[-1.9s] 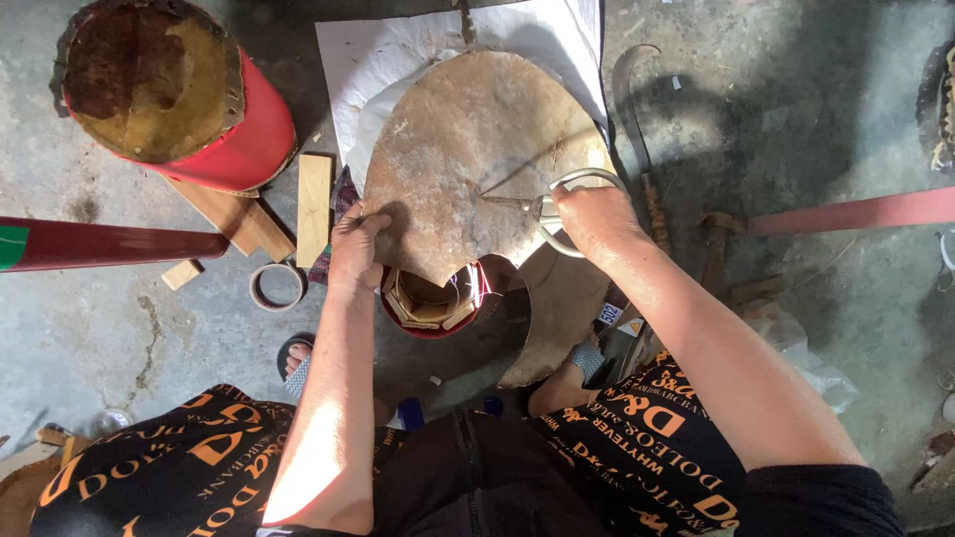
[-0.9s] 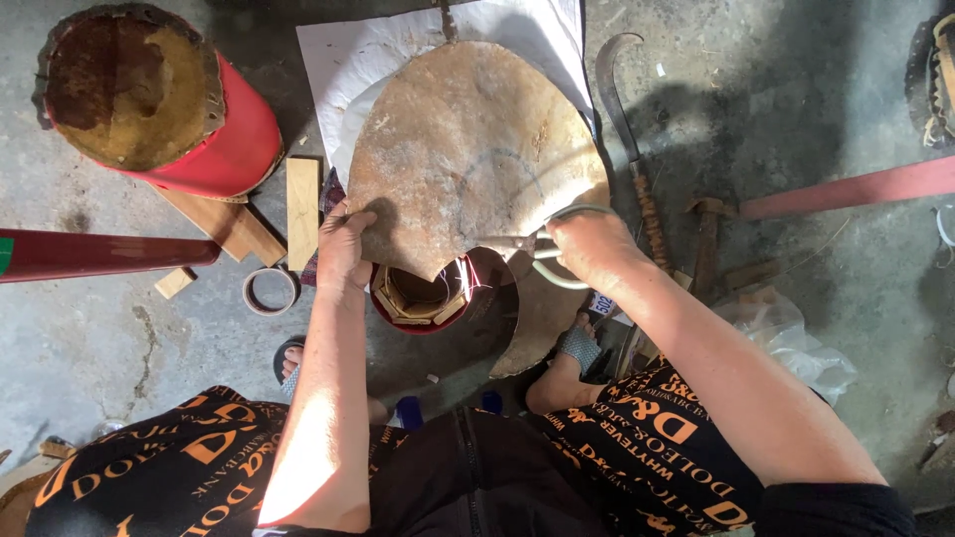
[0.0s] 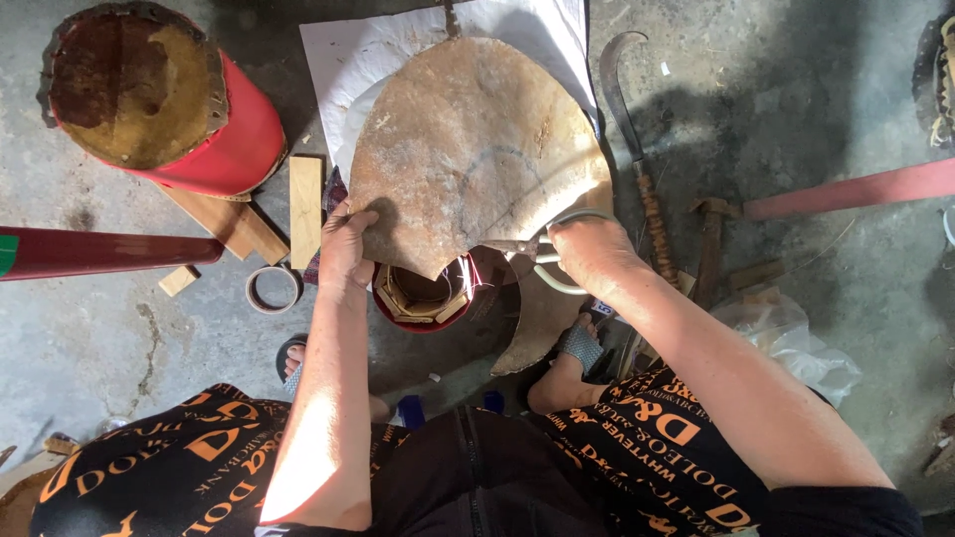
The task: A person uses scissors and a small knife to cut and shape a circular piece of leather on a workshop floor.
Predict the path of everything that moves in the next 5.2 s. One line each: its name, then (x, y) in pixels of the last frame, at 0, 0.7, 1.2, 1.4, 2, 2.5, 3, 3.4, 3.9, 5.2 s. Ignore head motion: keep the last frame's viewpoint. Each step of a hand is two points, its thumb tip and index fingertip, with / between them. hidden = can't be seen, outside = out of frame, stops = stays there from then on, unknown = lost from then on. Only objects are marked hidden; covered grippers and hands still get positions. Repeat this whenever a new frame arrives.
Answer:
large tan leather hide: (480, 158) (481, 161) (481, 164) (479, 162) (473, 157) (504, 154) (530, 173) (525, 176) (518, 185) (528, 185)
large scissors with pale handles: (540, 249) (461, 172) (432, 183) (425, 190) (501, 158) (596, 259) (529, 349) (523, 313) (510, 312) (509, 313)
left hand: (374, 217)/(365, 196) (379, 218)/(368, 197) (383, 220)/(371, 203) (382, 220)/(372, 200) (384, 215)/(376, 192) (417, 215)/(410, 187) (430, 224)/(416, 189) (418, 222)/(406, 207) (414, 225)/(403, 215) (426, 233)/(417, 220)
right hand: (565, 260)/(561, 246) (487, 189)/(480, 172) (458, 183)/(456, 186) (455, 186)/(451, 189) (516, 175)/(523, 163) (592, 271)/(563, 255) (553, 367)/(502, 358) (538, 328)/(493, 320) (519, 331)/(482, 320) (491, 309)/(478, 352)

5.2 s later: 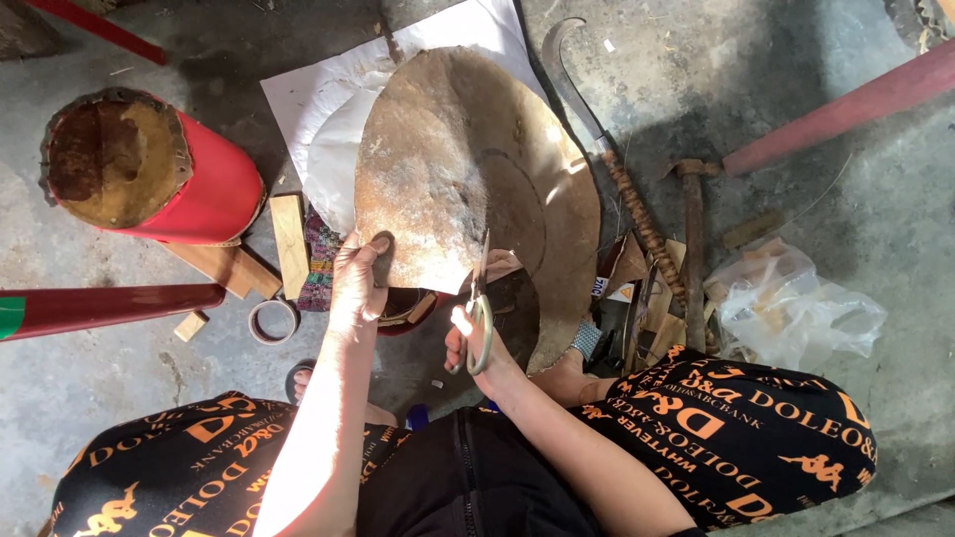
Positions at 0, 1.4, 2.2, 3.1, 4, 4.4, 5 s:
large tan leather hide: (475, 179) (477, 183) (470, 179) (469, 180) (465, 171) (462, 171) (452, 164)
large scissors with pale handles: (479, 304) (483, 289) (484, 288) (488, 285) (490, 273) (492, 267) (490, 250)
left hand: (386, 241)/(375, 231) (449, 274)/(444, 264) (442, 274)/(436, 269) (440, 274)/(434, 271) (446, 265)/(441, 273) stops
right hand: (462, 303)/(453, 346) (489, 275)/(460, 304) (484, 269)/(466, 309) (481, 264)/(475, 306) (477, 246)/(479, 292) (477, 249)/(488, 285) (473, 222)/(489, 277)

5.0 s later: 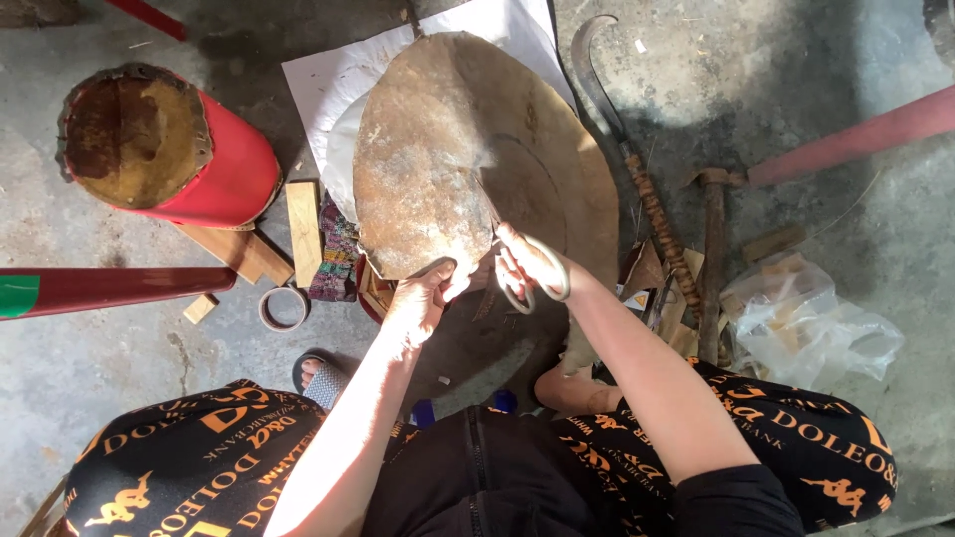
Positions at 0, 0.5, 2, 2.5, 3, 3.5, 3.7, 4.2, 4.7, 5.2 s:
large tan leather hide: (480, 161) (482, 167) (444, 128) (399, 97) (379, 93) (409, 68) (408, 56) (382, 54) stops
large scissors with pale handles: (513, 251) (518, 251) (535, 222) (478, 216) (470, 201) (493, 204) (492, 198) stops
left hand: (461, 258)/(456, 268) (458, 264)/(454, 263) (439, 246)/(441, 234) (396, 197)/(384, 187) (383, 194)/(370, 182) (397, 191)/(390, 181) (392, 185)/(390, 182) (388, 183)/(383, 201) (381, 186)/(373, 186) (377, 185)/(365, 176)
right hand: (498, 222)/(510, 278) (498, 232)/(518, 278) (508, 192)/(528, 248) (472, 193)/(453, 236) (490, 176)/(451, 235) (494, 180)/(468, 233) (487, 173)/(471, 230) (470, 172)/(484, 225) (480, 182)/(487, 227) (498, 174)/(477, 225)

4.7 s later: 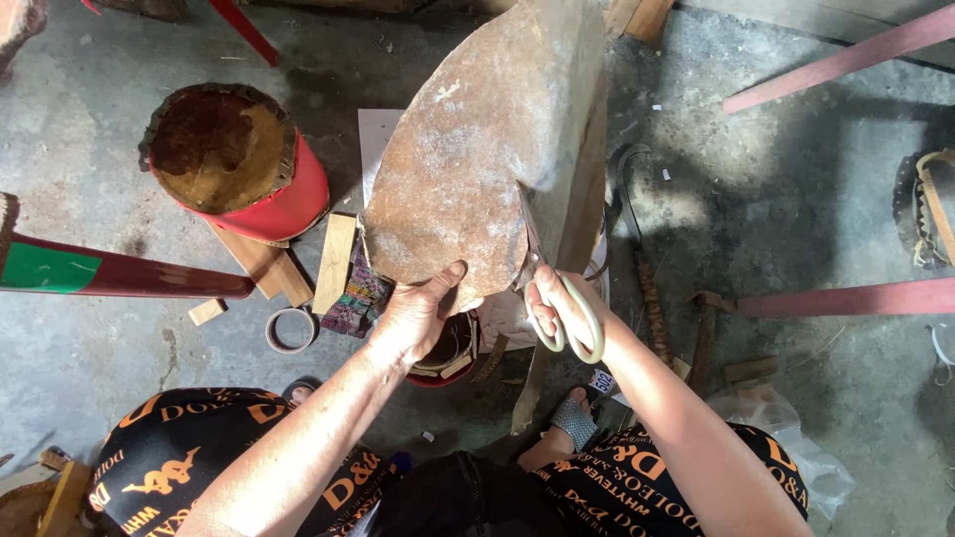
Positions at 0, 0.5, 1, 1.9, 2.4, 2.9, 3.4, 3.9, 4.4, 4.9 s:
large tan leather hide: (495, 149) (492, 153) (490, 167) (447, 196) (420, 182) (435, 203) (441, 205) (455, 204) stops
large scissors with pale handles: (546, 277) (548, 277) (592, 276) (596, 308) (578, 353) (502, 391) (507, 383) (506, 372) (505, 372) (514, 371)
left hand: (465, 255)/(455, 252) (460, 253)/(449, 242) (485, 312)/(504, 292) (385, 205)/(384, 206) (425, 257)/(422, 252) (435, 276)/(429, 270) (443, 274)/(433, 272) (465, 296)/(467, 289) (469, 298)/(470, 291) (485, 302)/(483, 295)
right hand: (538, 266)/(530, 304) (558, 265)/(522, 301) (563, 260)/(572, 276) (577, 313)/(587, 311) (583, 368)/(546, 354) (496, 404)/(482, 409) (503, 399)/(492, 397) (494, 396)/(489, 387) (493, 391)/(490, 385) (501, 381)/(503, 392)

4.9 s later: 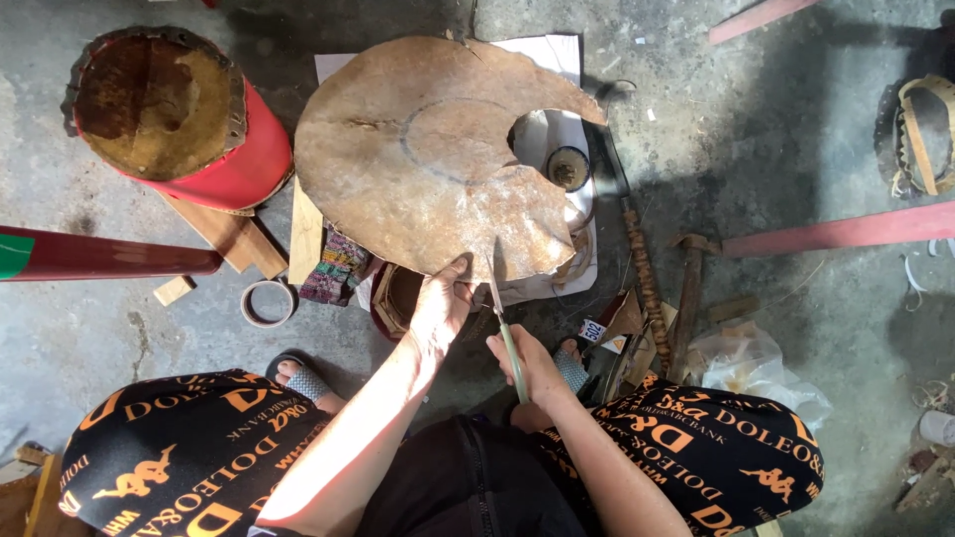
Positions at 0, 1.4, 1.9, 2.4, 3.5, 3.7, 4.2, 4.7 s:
large scissors with pale handles: (504, 328) (504, 329) (518, 330) (533, 319) (537, 316) (530, 314) stops
right hand: (492, 339)/(494, 350) (496, 345)/(491, 345) (510, 334)/(506, 354) (530, 331)/(527, 344) (537, 335)/(531, 337) (529, 331)/(523, 334) (517, 325)/(522, 347) (515, 322)/(526, 342)

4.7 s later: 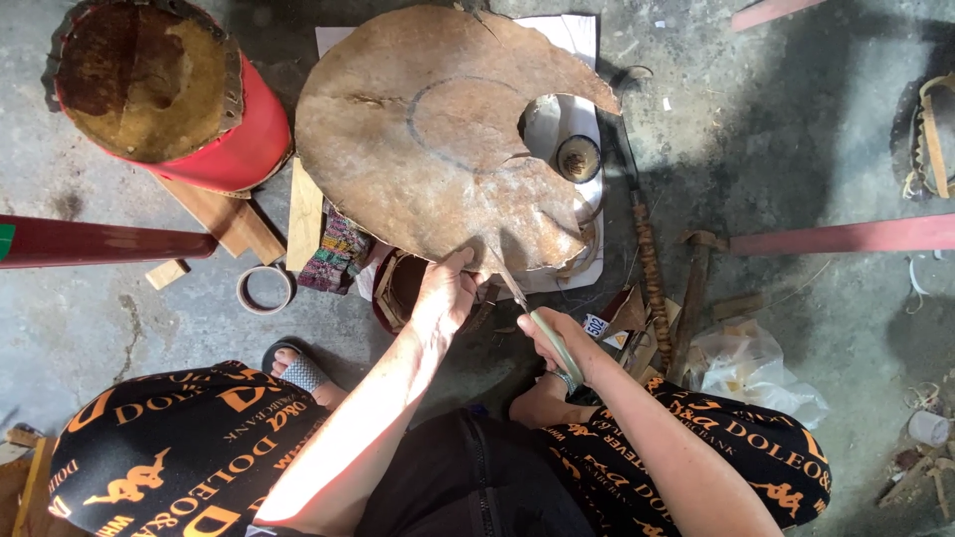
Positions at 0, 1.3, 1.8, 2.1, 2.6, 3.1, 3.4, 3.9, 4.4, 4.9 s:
large tan leather hide: (433, 134) (443, 132) (440, 135) (442, 132) (439, 140) (445, 147) (438, 143) (434, 148) (438, 143) (456, 135)
large scissors with pale handles: (533, 316) (537, 310) (538, 308) (538, 308) (538, 305) (539, 305) (536, 301) (530, 293) (524, 292) (509, 281)
left hand: (472, 251)/(466, 236) (475, 242)/(476, 236) (477, 246)/(483, 251) (476, 250)/(484, 254) (477, 248)/(486, 248) (483, 259)/(491, 259) (478, 257)/(487, 256) (473, 257)/(483, 258) (463, 246)/(461, 232) (448, 244)/(454, 234)
right hand: (520, 320)/(530, 340) (522, 308)/(521, 337) (525, 300)/(516, 328) (515, 309)/(525, 331) (522, 306)/(532, 331) (520, 285)/(510, 318) (522, 287)/(522, 322) (526, 298)/(521, 320) (521, 328)/(522, 326) (498, 322)/(519, 279)

